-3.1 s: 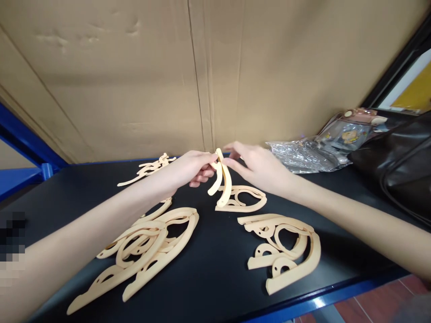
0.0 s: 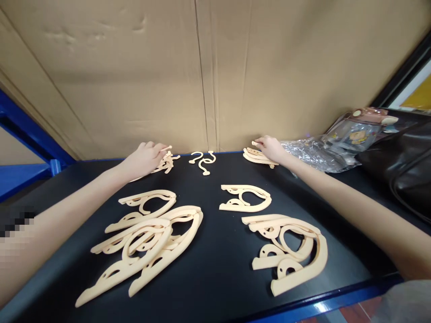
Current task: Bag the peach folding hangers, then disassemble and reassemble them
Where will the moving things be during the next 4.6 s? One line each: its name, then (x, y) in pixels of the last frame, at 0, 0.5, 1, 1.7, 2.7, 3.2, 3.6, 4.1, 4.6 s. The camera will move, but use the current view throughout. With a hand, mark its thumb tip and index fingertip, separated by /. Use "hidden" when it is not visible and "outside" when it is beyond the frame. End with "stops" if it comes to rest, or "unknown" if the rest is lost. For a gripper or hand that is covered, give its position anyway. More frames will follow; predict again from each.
peach folding hanger: (245, 197) (244, 198) (248, 190) (270, 190) (214, 159) (210, 164) (206, 174) (189, 175) (199, 172)
left hand: (170, 152)/(171, 153) (210, 178)/(206, 180) (233, 165)/(235, 167) (221, 160)/(217, 166) (215, 139)/(227, 163) (228, 173)/(212, 177) (224, 183)/(203, 179) (223, 171)/(206, 177) (221, 142)/(224, 150)
right hand: (257, 144)/(253, 145) (232, 189)/(233, 187) (232, 168)/(227, 167) (231, 158)/(232, 161) (243, 122)/(239, 128) (228, 160)/(221, 157) (229, 167)/(223, 169) (257, 143)/(254, 149) (211, 162)/(199, 173)

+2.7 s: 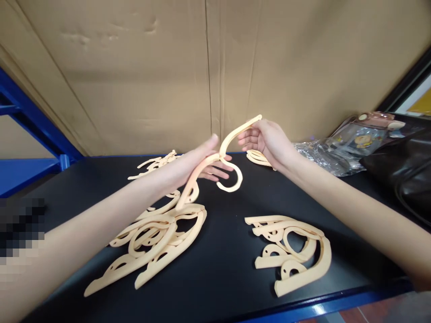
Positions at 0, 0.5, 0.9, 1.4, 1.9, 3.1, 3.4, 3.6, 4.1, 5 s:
peach folding hanger: (221, 158) (217, 163) (213, 172) (198, 171) (207, 169) (234, 151) (226, 154) (272, 171) (227, 154) (225, 165)
left hand: (222, 139)/(232, 162) (233, 172)/(217, 176) (229, 182)/(209, 177) (228, 171)/(211, 175) (229, 141)/(231, 149) (219, 152)/(218, 161) (218, 152)/(220, 164) (226, 167)/(230, 177) (218, 137)/(225, 155) (224, 163)/(226, 174)
right hand: (249, 122)/(245, 129) (234, 159)/(227, 156) (234, 167)/(228, 168) (261, 144)/(258, 149) (218, 161)/(206, 171) (230, 147)/(231, 149) (233, 156)/(231, 160) (238, 140)/(238, 152) (254, 129)/(256, 129) (234, 160)/(232, 168)

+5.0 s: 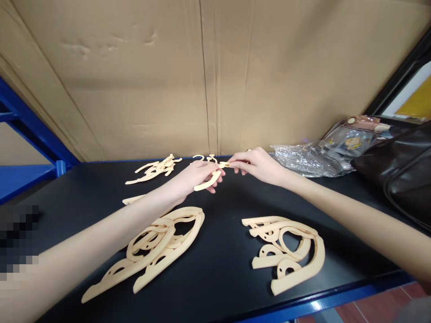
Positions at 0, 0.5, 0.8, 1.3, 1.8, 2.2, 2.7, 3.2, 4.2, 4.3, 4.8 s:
peach folding hanger: (222, 168) (231, 170) (255, 138) hidden hidden hidden hidden hidden hidden hidden hidden
peach folding hanger: (172, 243) (172, 243) (172, 243) (172, 243) (182, 237) (192, 232) (234, 189) (255, 188) (234, 158) (222, 161) (213, 162)
left hand: (221, 166)/(223, 177) (218, 173)/(225, 181) (188, 155)/(190, 162) (190, 183)/(189, 178) (200, 207)/(198, 209) (175, 220)/(181, 207) (208, 163)/(210, 167) (213, 156)/(212, 164) (178, 159)/(183, 160) (190, 149)/(201, 157) (223, 161)/(213, 167)
right hand: (231, 164)/(229, 171) (223, 159)/(223, 169) (253, 138)/(249, 144) (248, 153)/(246, 156) (209, 200)/(219, 200) (202, 218)/(203, 213) (227, 176)/(228, 172) (219, 154)/(222, 161) (243, 125)/(242, 132) (242, 128)/(242, 133) (242, 150)/(234, 136)

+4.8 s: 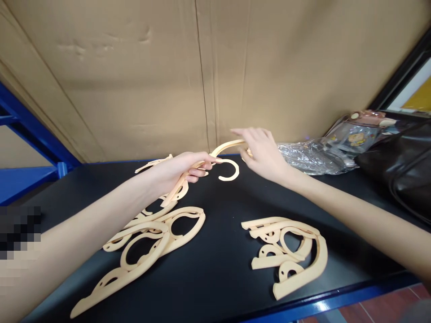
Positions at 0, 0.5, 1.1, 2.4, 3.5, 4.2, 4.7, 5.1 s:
peach folding hanger: (210, 161) (213, 170) (212, 169) (225, 150) (258, 165) (224, 154) (234, 157) (261, 144)
left hand: (221, 160)/(211, 167) (233, 172)/(209, 175) (226, 166)/(214, 171) (217, 158)/(224, 153) (224, 146)/(231, 160) (216, 155)/(217, 162) (224, 165)/(222, 181) (175, 157)/(174, 160)
right hand: (240, 148)/(232, 135) (226, 157)/(228, 157) (225, 162)/(225, 168) (229, 149)/(231, 162) (254, 119)/(249, 123) (230, 152)/(231, 154) (229, 148)/(225, 159) (261, 145)/(259, 148)

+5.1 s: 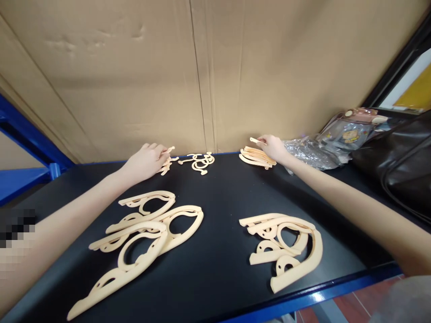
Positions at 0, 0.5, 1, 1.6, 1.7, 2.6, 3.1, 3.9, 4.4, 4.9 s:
peach folding hanger: (296, 248) (296, 248) (276, 229) (254, 190) (257, 188) (253, 184) (257, 171) (231, 167) (213, 168) (199, 186)
left hand: (172, 156)/(171, 159) (245, 209)/(245, 199) (240, 215)/(240, 217) (217, 162)/(220, 168) (216, 161)/(215, 169) (214, 153)/(212, 169) unknown
right hand: (257, 143)/(255, 146) (241, 155)/(234, 156) (248, 206)/(244, 199) (228, 160)/(230, 169) (228, 158)/(232, 167) (221, 156)/(228, 172) (234, 143)/(233, 151) (255, 142)/(257, 142) (243, 155)/(242, 147) (229, 181)/(218, 167)

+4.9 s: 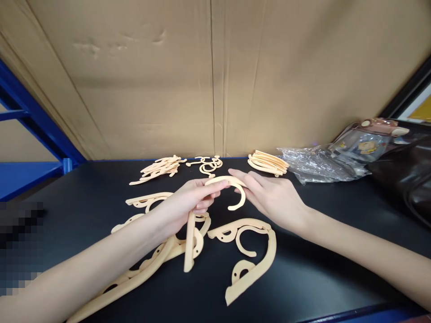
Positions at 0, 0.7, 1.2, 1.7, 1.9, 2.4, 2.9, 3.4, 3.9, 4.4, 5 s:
peach folding hanger: (212, 190) (212, 198) (212, 222) (208, 214) (209, 213) (208, 210) (210, 188) (225, 164) (240, 173) (250, 186) (286, 189)
stack of peach hanger arms: (268, 162) (268, 162) (268, 162) (258, 160) (260, 160) (247, 159) (251, 160) stops
left hand: (232, 183)/(215, 198) (236, 194)/(232, 215) (242, 208)/(235, 220) (239, 203)/(234, 215) (239, 203)/(235, 215) (236, 195)/(232, 211) (220, 164)/(210, 194) (215, 157)/(222, 160) (220, 172)/(224, 186) (227, 182)/(232, 191) (231, 177)/(237, 187)
right hand: (242, 187)/(230, 172) (239, 179)/(236, 180) (249, 159)/(247, 172) (260, 160)/(261, 160) (253, 168)/(265, 154) (245, 167)/(246, 154) (216, 190)/(208, 190) (225, 167)/(226, 172) (231, 164)/(232, 165) (230, 173)/(240, 190) (240, 153)/(240, 167)

